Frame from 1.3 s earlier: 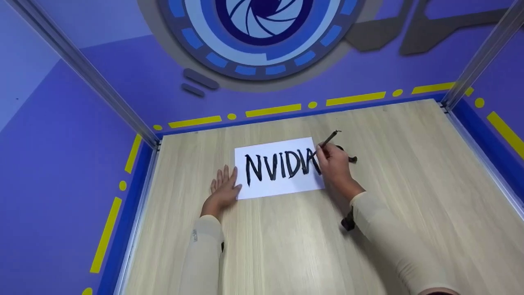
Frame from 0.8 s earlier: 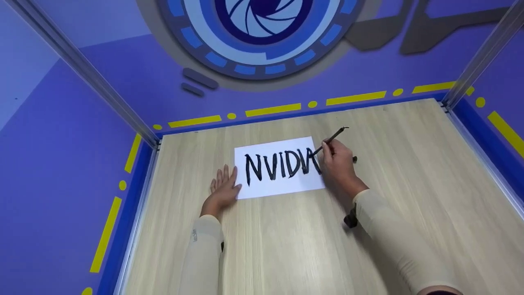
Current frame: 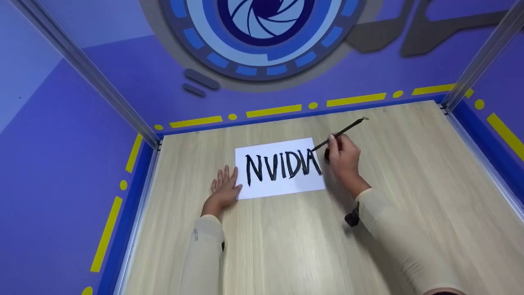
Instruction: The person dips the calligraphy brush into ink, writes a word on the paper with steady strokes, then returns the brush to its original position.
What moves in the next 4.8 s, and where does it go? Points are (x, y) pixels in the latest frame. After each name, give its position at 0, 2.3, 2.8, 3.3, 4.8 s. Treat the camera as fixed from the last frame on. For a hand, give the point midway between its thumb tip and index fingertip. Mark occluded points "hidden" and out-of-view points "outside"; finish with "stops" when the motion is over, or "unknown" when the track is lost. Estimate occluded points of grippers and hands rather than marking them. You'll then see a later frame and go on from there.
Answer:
black calligraphy brush: (338, 134) (353, 152) stops
right hand: (333, 142) (352, 150) stops

